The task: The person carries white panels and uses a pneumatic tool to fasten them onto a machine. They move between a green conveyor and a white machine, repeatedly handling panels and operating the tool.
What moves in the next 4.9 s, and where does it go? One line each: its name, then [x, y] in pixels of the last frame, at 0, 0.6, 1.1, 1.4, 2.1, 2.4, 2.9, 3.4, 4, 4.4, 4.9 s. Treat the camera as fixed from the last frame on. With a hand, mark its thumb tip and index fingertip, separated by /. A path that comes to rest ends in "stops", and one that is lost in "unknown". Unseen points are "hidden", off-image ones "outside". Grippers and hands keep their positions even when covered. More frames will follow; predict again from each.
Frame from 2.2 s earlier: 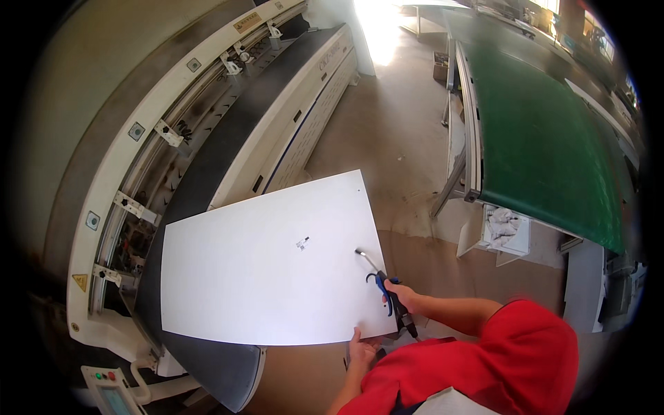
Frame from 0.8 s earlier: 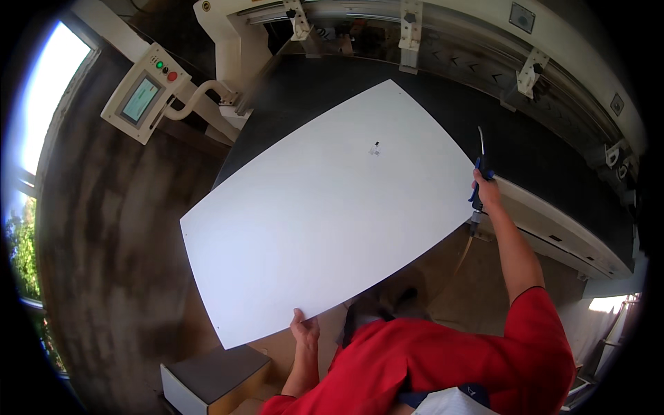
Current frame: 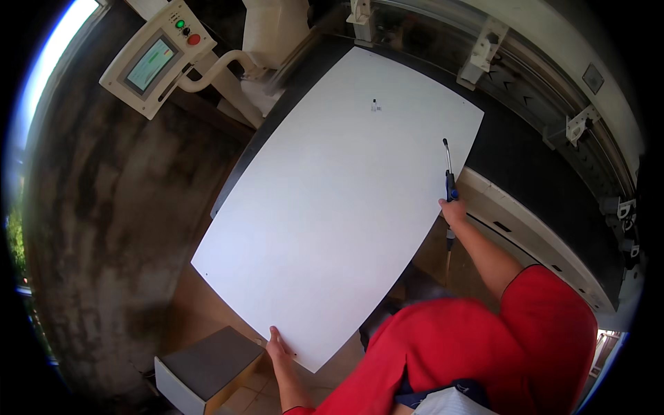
large white panel with drilled holes: [337, 202] [371, 173] [372, 169] [358, 186] [331, 218] [337, 230] [354, 229] [345, 264] [320, 412] stops
blue and black air gun with hose: [451, 192] [459, 155] [470, 135] [478, 40] [474, 108] [408, 269] [427, 272] [442, 275] [351, 355] [283, 412] outside
left hand: [271, 327]/[282, 328] [307, 320]/[315, 318] [308, 318]/[316, 317] [309, 315]/[317, 314] [317, 308]/[326, 314] [316, 317]/[328, 318] [340, 334]/[355, 335] [334, 324]/[346, 323] [307, 402]/[312, 398] outside outside
right hand: [442, 200]/[451, 189] [456, 164]/[462, 149] [461, 131]/[469, 143] [465, 34]/[476, 60] [458, 96]/[466, 111] [414, 265]/[426, 258] [487, 247]/[494, 249] [443, 278]/[450, 276] [358, 358]/[359, 355] [295, 412]/[294, 411] outside

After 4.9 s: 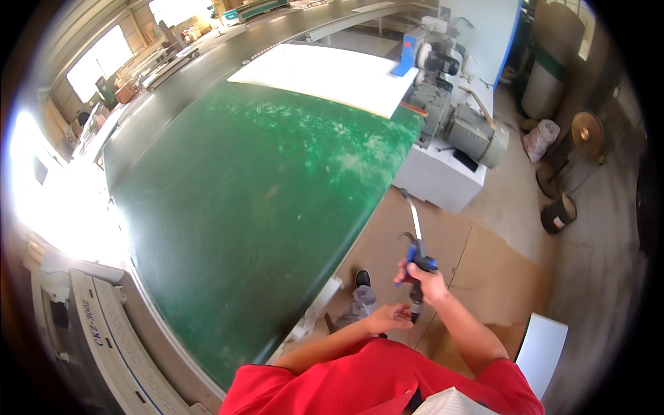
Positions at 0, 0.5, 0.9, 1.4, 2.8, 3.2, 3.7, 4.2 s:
blue and black air gun with hose: [418, 268] [358, 171] [358, 151] [327, 139] [384, 351] outside outside outside
large white panel: [330, 75] [330, 75] [332, 105] [309, 104] [275, 149] [275, 149] hidden hidden
left hand: [408, 321]/[410, 311] [387, 177]/[386, 177] [382, 154]/[369, 154] [349, 141]/[334, 143] [408, 318]/[400, 314] [388, 395]/[383, 394] outside outside
right hand: [409, 267]/[401, 267] [394, 141]/[390, 136] [384, 92]/[384, 83] [365, 87]/[364, 84] [394, 348]/[398, 359] outside outside outside

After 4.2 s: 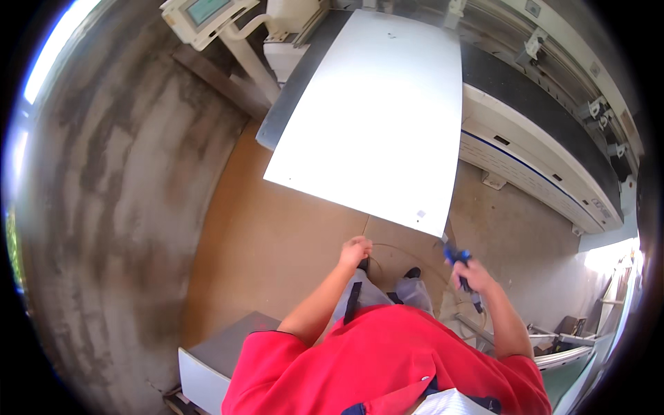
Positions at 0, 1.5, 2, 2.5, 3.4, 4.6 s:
large white panel with drilled holes: [379, 119] hidden hidden outside outside [623, 126]
blue and black air gun with hose: [460, 266] [600, 145] [569, 38] [476, 2] [578, 20] hidden
right hand: [457, 265]/[450, 267] [592, 149]/[575, 123] [552, 39]/[536, 34] [471, 12]/[466, 11] unknown

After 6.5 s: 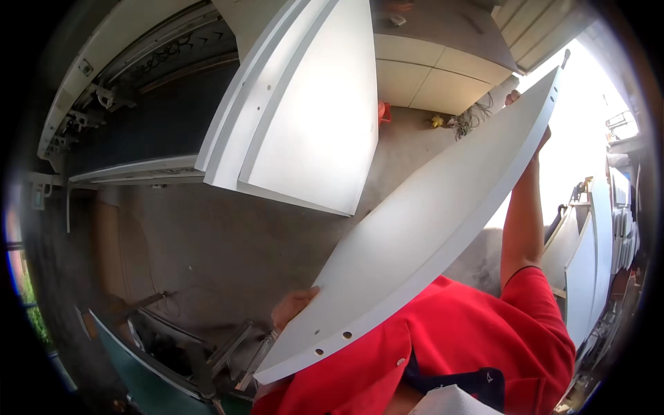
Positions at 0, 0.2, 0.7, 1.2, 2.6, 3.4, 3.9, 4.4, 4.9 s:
large white panel with drilled holes: [420, 233] [423, 198] [384, 144] [353, 136] [336, 139] hidden hidden hidden hidden
blue and black air gun with hose: [561, 64] [518, 24] [436, 38] [407, 39] [413, 169] [304, 223] [149, 250] [129, 243] [91, 232]
left hand: [322, 301]/[315, 299] [352, 276]/[346, 276] [363, 239]/[351, 241] [342, 214]/[324, 218] [337, 305]/[332, 306] [255, 340]/[257, 341] [204, 333]/[212, 334] [118, 315]/[120, 316] [86, 288]/[88, 289]
right hand: [540, 105]/[525, 92] [508, 66]/[493, 62] [440, 31]/[427, 28] [406, 29]/[398, 31] [405, 195]/[413, 195] [309, 235]/[313, 236] [148, 253]/[154, 252] [130, 246]/[134, 246] [91, 235]/[93, 235]

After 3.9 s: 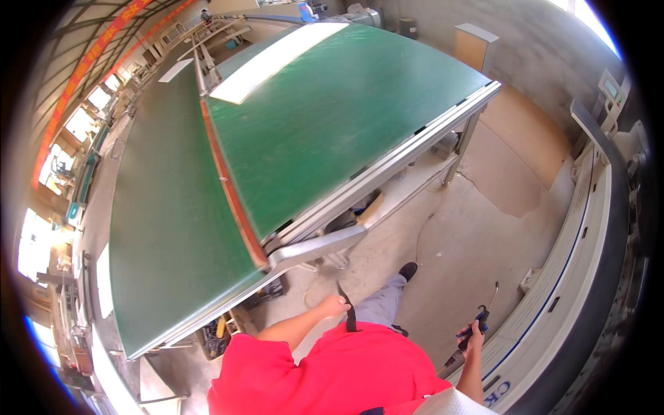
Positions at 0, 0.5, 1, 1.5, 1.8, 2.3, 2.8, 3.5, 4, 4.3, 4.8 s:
blue and black air gun with hose: [476, 326] [513, 276] [563, 178] [544, 110] [523, 83] [484, 37] [438, 3] outside outside outside outside
left hand: [351, 307]/[344, 307] [474, 169]/[470, 167] [528, 121]/[524, 121] [521, 74]/[519, 75] [494, 57]/[491, 61] [455, 42]/[453, 45] [436, 8]/[430, 7] outside outside outside outside
right hand: [476, 322]/[468, 327] [511, 273]/[506, 279] [561, 174]/[559, 179] [542, 109]/[543, 113] [520, 83]/[523, 86] [480, 35]/[480, 38] [437, 1]/[435, 4] outside [371, 14]/[372, 15] [358, 9]/[358, 9] outside

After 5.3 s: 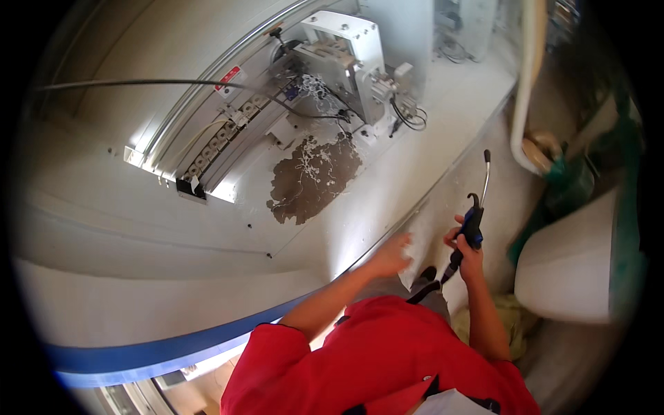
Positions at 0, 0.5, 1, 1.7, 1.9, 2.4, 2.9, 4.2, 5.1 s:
blue and black air gun with hose: [470, 230] [442, 172] [429, 150] [430, 142] [429, 150] [424, 150] [396, 166] [416, 190] [413, 197]
tangle of white edge shavings: [311, 88] [312, 79] [308, 90] [317, 104] [323, 108] [320, 122] [320, 122] hidden hidden
clump of white edge shavings: hidden hidden hidden hidden hidden hidden [403, 76] [373, 76] [370, 72]
left hand: [406, 258]/[407, 231] [316, 92]/[303, 95] [301, 104]/[302, 107] [307, 106]/[302, 110] [310, 86]/[305, 90] [296, 136]/[297, 138] [395, 168]/[392, 161] [395, 187]/[407, 188] [395, 193]/[406, 194]
right hand: [460, 237]/[458, 220] [436, 177]/[434, 175] [423, 157]/[420, 155] [425, 148]/[420, 149] [425, 155]/[420, 155] [419, 156]/[415, 153] [408, 171]/[403, 167] [381, 83]/[377, 78] [374, 74]/[370, 72]

